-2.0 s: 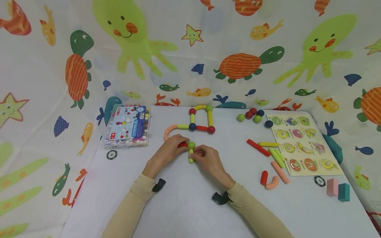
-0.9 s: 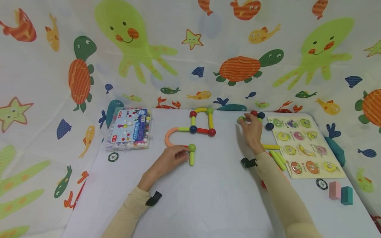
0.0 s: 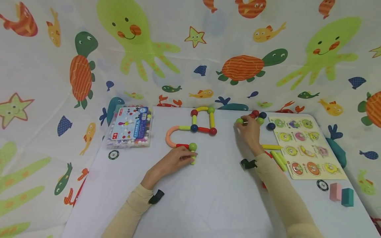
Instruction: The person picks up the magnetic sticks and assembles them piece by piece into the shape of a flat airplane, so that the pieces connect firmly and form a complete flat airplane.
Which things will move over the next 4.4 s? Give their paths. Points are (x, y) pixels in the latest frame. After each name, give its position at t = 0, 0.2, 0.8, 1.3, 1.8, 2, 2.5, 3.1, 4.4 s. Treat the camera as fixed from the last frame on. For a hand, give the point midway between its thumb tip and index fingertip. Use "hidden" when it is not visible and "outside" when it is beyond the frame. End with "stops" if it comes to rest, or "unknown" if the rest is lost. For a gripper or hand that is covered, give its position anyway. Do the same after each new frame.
green magnetic ball: (240, 122) (233, 124) (198, 161) (194, 168) stops
left hand: (191, 159) (191, 159) (190, 158) (190, 157) (190, 157) (190, 157) (190, 159) (191, 164) (190, 167)
right hand: (236, 121) (229, 124) (195, 163) (190, 170) (189, 170) (189, 170) (189, 170) (226, 156) (273, 189)

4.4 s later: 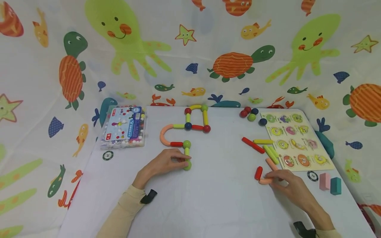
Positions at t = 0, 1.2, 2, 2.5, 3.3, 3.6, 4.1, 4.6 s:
short curved pink magnetic stick: (267, 181) (228, 163) (197, 169) (197, 170) (198, 171) stops
left hand: (185, 164) (184, 165) (184, 165) (185, 165) (184, 163) (185, 161) (187, 163) (196, 169)
right hand: (266, 182) (228, 166) (195, 172) (195, 173) (256, 119) (263, 115) (259, 119) (259, 119)

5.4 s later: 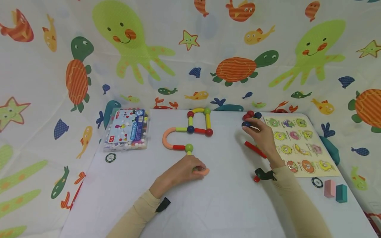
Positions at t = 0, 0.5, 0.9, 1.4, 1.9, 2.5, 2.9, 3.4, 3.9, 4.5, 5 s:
dark blue magnetic ball: (246, 125) (221, 146) (213, 160) (210, 163) (208, 167) stops
long yellow magnetic stick: (265, 146) (265, 146) (265, 146) (265, 146) (265, 146) (265, 146) (265, 146) (262, 145) (261, 143) (252, 133) (215, 147)
right hand: (242, 124) (218, 147) (209, 161) (206, 165) (204, 169) (224, 151) (259, 138) (260, 145) (259, 143) (248, 130) (212, 144)

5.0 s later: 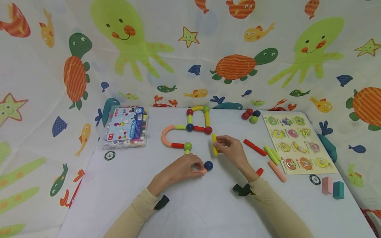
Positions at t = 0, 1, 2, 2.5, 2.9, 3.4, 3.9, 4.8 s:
short curved pink magnetic stick: (202, 171) (201, 175) (200, 176) (196, 176) stops
long yellow magnetic stick: (215, 145) (209, 155) stops
green magnetic ball: (254, 120) (254, 120) (254, 120) (254, 120) (253, 119) (254, 119) (255, 120) (214, 137)
left hand: (201, 173) (200, 175) (200, 173) (200, 166) (203, 163) (204, 162) (207, 162) (208, 161)
right hand: (212, 142) (206, 153) (218, 140) (256, 114) (253, 115) (252, 117) (252, 117) (211, 137)

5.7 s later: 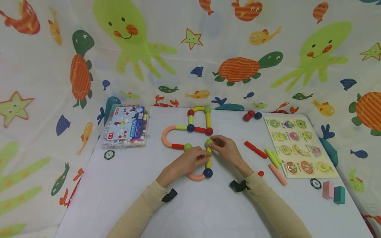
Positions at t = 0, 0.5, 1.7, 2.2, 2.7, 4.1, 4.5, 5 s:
short red magnetic stick: (261, 173) (261, 173) (261, 173) (258, 177) (248, 165) (199, 146) stops
left hand: (206, 159) (188, 147) (188, 147) (188, 146) (188, 147) (188, 147) (192, 149) (193, 149)
right hand: (206, 142) (205, 144) (255, 162) (250, 180) (242, 168) (193, 149) (194, 148) (203, 146)

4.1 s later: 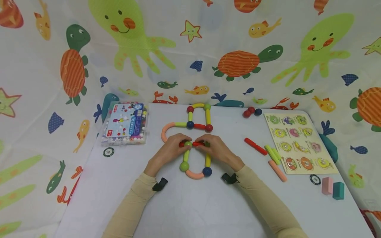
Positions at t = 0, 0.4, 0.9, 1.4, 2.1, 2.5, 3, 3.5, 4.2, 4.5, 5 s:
long yellow magnetic stick: (208, 160) (208, 160) (208, 160) (208, 160) (208, 160) (208, 160) (203, 156) stops
left hand: (188, 144) (191, 146) (192, 147) (187, 144) (183, 155) (176, 147) (170, 144) (169, 144) (175, 140) (179, 140) (187, 139)
right hand: (192, 147) (193, 146) (203, 144) (203, 144) (203, 142) (208, 129) (201, 127) (199, 129) (231, 122) (266, 138) (275, 170)

